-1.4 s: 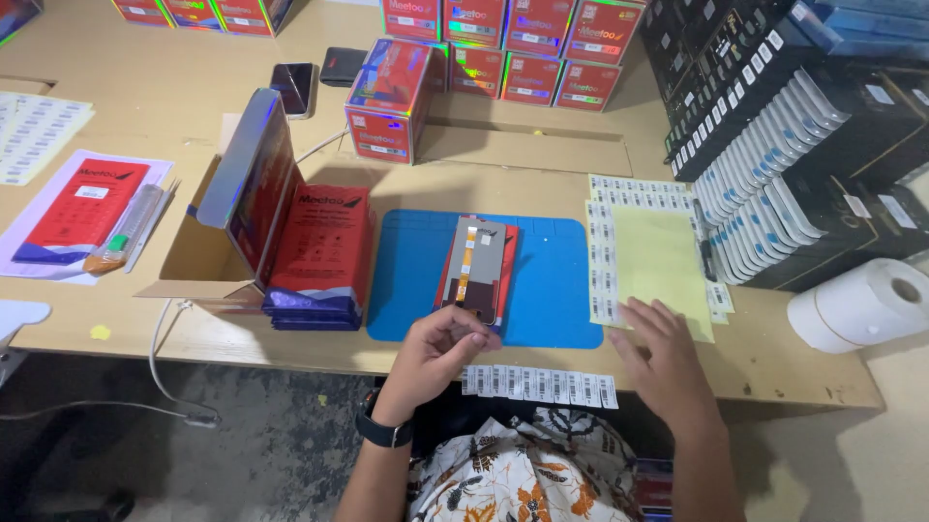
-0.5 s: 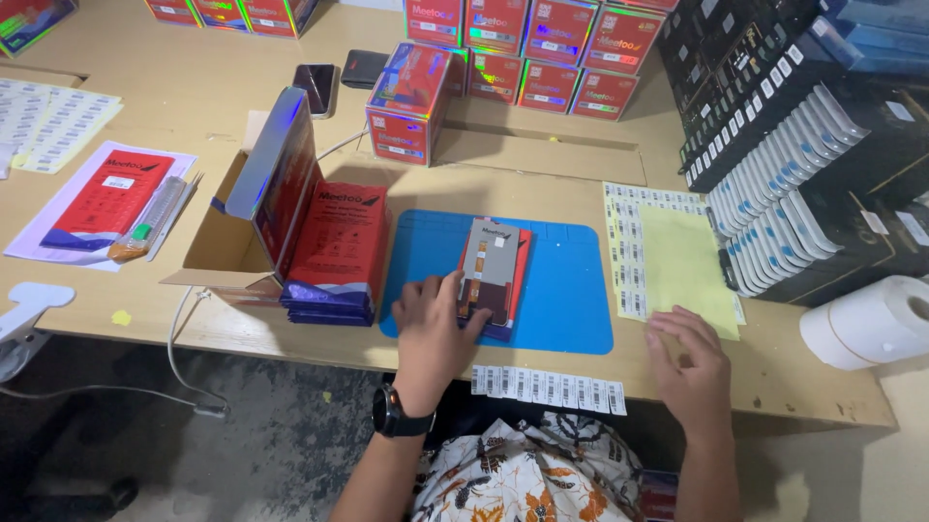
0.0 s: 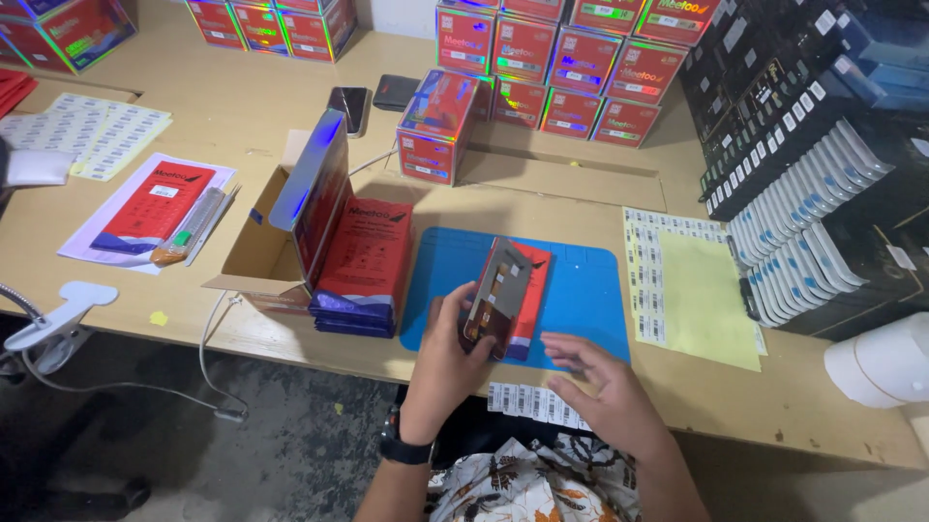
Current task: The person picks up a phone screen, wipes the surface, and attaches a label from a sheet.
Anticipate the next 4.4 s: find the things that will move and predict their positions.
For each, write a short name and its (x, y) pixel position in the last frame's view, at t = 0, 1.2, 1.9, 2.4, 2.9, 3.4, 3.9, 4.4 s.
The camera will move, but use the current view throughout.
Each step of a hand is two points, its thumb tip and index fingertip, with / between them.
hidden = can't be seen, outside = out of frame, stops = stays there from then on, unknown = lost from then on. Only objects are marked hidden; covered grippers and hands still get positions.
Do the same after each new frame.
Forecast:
phone screen with orange flex cable: (498, 297) (526, 284) (523, 282) (534, 292) (541, 301) (542, 302) (541, 303) (551, 317)
small white barcode label: (635, 416) (635, 416) (642, 410) (627, 374) (540, 306) (540, 303) (534, 302) (547, 315)
left hand: (489, 339)/(476, 286) (502, 310)/(524, 289) (516, 344)/(520, 284) (513, 357)/(531, 301) (505, 376)/(534, 308) (510, 370)/(535, 306) (514, 375)/(540, 303) (508, 389)/(543, 319)
right hand: (548, 381)/(541, 339) (615, 450)/(594, 433) (680, 453)/(647, 426) (637, 395)/(653, 416) (537, 304)/(577, 334) (537, 303)/(579, 330) (559, 297)/(608, 296) (550, 322)/(641, 249)

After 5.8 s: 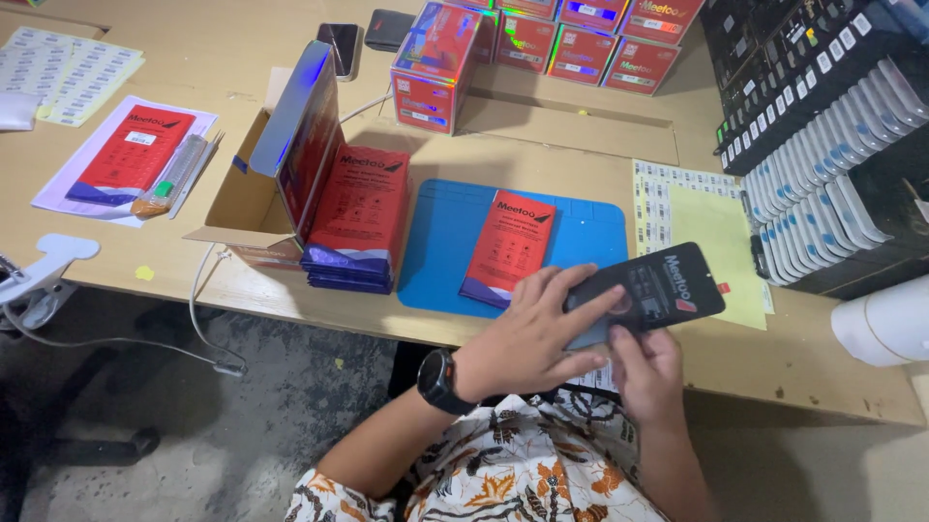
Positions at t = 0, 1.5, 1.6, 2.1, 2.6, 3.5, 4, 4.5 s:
phone screen with orange flex cable: (642, 297) (723, 296) (719, 298) (695, 284) (683, 294) hidden hidden hidden
red Meetoo pouch: (508, 249) (572, 307) (574, 307) (591, 303) (616, 302) (644, 288) (722, 274) (700, 276)
left hand: (606, 362)/(620, 292) (539, 355)/(564, 276) (542, 354)/(565, 277) (551, 359)/(580, 276) (591, 354)/(604, 262) (628, 372)/(594, 247) (449, 304)/(451, 289) (364, 301)/(356, 280)
right hand: (615, 331)/(609, 338) (701, 315)/(716, 311) (698, 317)/(711, 311) (669, 319)/(669, 318) (685, 336)/(702, 282) (624, 365)/(619, 350) (747, 325)/(739, 294) (692, 314)/(716, 289)

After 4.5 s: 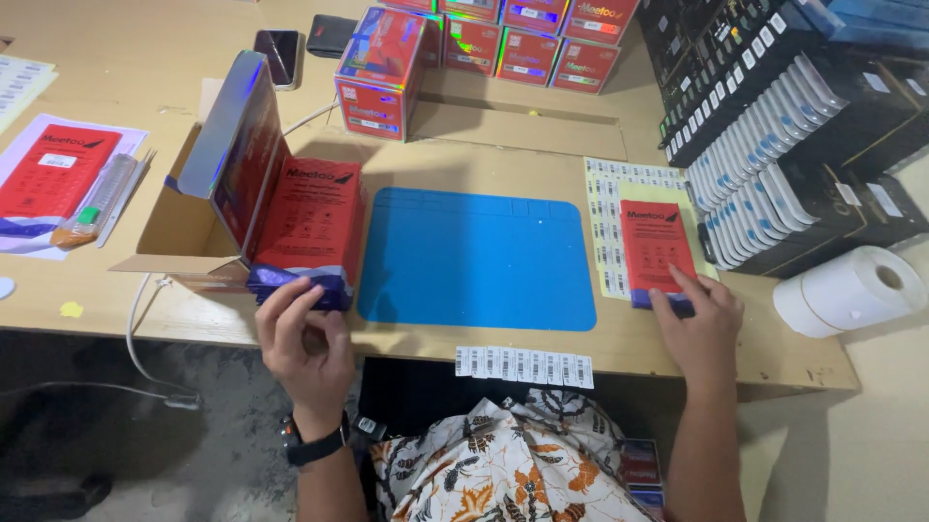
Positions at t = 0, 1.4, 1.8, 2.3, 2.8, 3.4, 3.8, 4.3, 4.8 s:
red Meetoo pouch: (658, 255) (690, 238) stops
red Meetoo pouch: (309, 223) (517, 273) (515, 275) (515, 284) (518, 283) (483, 240) (482, 255) (466, 244) (449, 243)
phone screen with orange flex cable: hidden hidden hidden hidden (596, 279) (625, 236) (620, 238) (612, 248) (608, 254)
left hand: (332, 307)/(321, 287) (452, 306)/(476, 246) (500, 320)/(470, 231) (495, 315)/(476, 246) (495, 312)/(477, 240) (477, 285)/(433, 225) (483, 291)/(451, 237) (485, 297)/(460, 262) (483, 297)/(458, 255)
right hand: (653, 294)/(673, 268) (592, 296)/(598, 276) (584, 294)/(588, 277) (573, 305)/(567, 287) (573, 301)/(567, 309) (667, 265)/(668, 239) (667, 264)/(668, 234) (659, 268)/(667, 235) (659, 269)/(669, 231)

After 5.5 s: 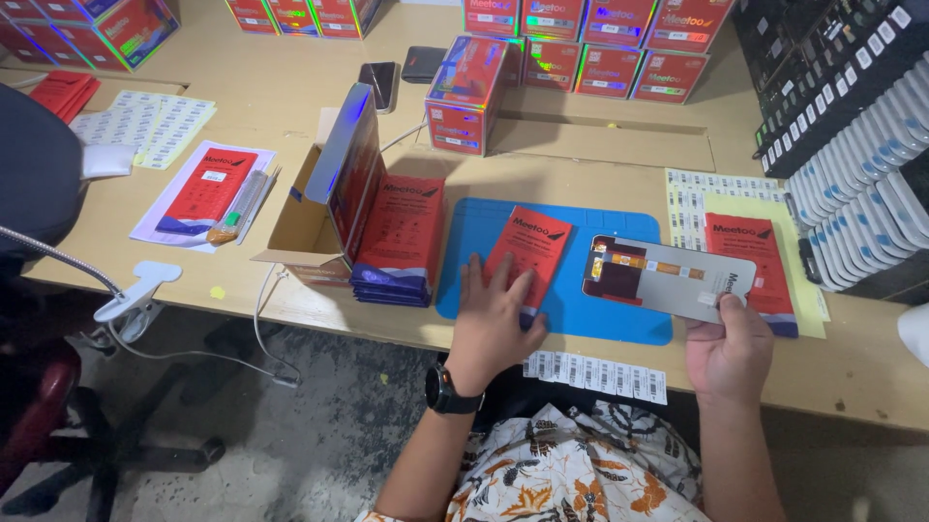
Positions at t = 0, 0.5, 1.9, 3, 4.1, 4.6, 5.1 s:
red Meetoo pouch: (524, 261) (532, 263) (491, 252) stops
phone screen with orange flex cable: (668, 278) (666, 279) (641, 348) (542, 259) (536, 261) (540, 263) (543, 264)
left hand: (542, 317)/(531, 274) (546, 320)/(536, 278) (588, 373)/(623, 345) (537, 343)/(537, 256) (531, 338)/(531, 254) (534, 348)/(535, 258) (533, 337)/(539, 261)
right hand: (728, 295)/(746, 254) (726, 294)/(741, 256) (694, 318)/(695, 299) (563, 382)/(539, 341) (567, 396)/(543, 354) (578, 386)/(543, 350) (576, 387)/(543, 353)

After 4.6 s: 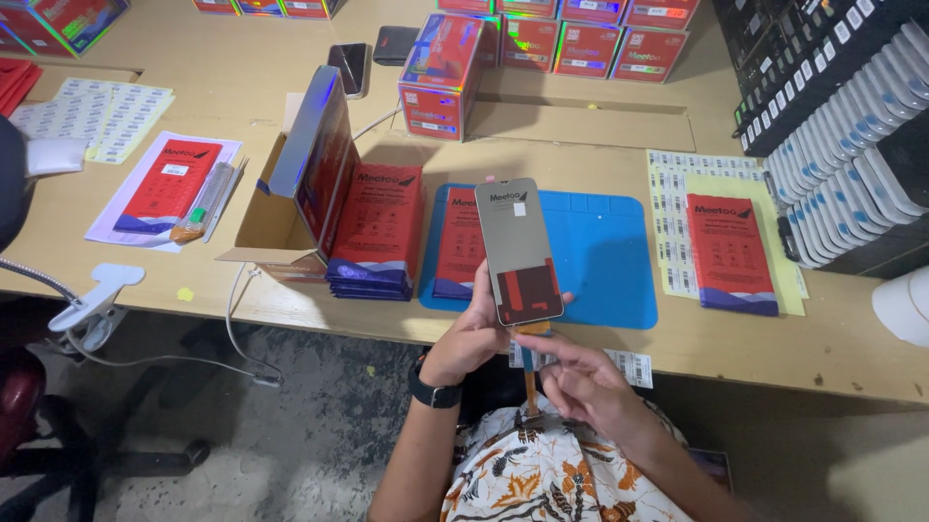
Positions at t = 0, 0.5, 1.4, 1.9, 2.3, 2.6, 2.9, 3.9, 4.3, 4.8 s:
left hand: (515, 338)/(513, 246) (514, 327)/(517, 248) (511, 318)/(508, 244) (505, 330)/(509, 249) (527, 338)/(514, 251) (531, 332)/(519, 255) (532, 330)/(521, 255) (530, 324)/(522, 256) (528, 321)/(520, 254) (526, 332)/(517, 251)
right hand: (560, 375)/(525, 339) (558, 376)/(524, 342) (562, 451)/(530, 413) (546, 400)/(536, 375) (552, 384)/(541, 364) (551, 377)/(540, 356) (550, 375)/(539, 359) (548, 368)/(538, 355) (549, 368)/(539, 355) (548, 364)/(536, 341)

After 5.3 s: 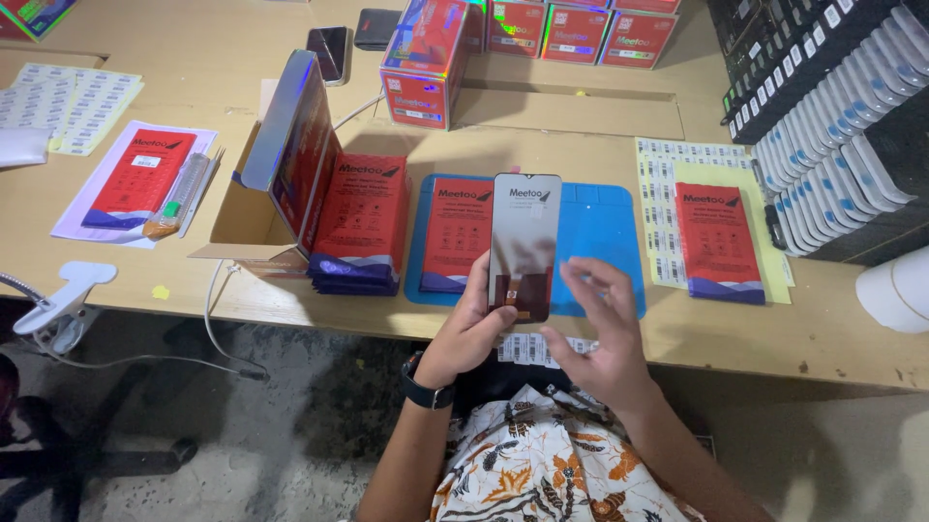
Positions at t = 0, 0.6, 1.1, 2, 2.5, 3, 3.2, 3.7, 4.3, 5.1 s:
phone screen with orange flex cable: (524, 248) (521, 248) (519, 249) (521, 257) (523, 259) (544, 290) (552, 304) (562, 325) (565, 332) (573, 282)
left hand: (510, 314)/(505, 250) (510, 302)/(503, 242) (509, 305)/(500, 242) (532, 318)/(507, 246) (532, 325)/(507, 241) (529, 349)/(525, 254) (523, 362)/(533, 270) (535, 380)/(555, 287) (528, 383)/(549, 295) (553, 345)/(547, 272)
right hand: (544, 324)/(560, 265) (511, 334)/(553, 237) (520, 332)/(548, 248) (513, 341)/(544, 256) (555, 343)/(554, 311) (553, 355)/(552, 347) (576, 328)/(580, 321) (628, 293)/(630, 292) (635, 305)/(609, 271) (570, 298)/(610, 227)

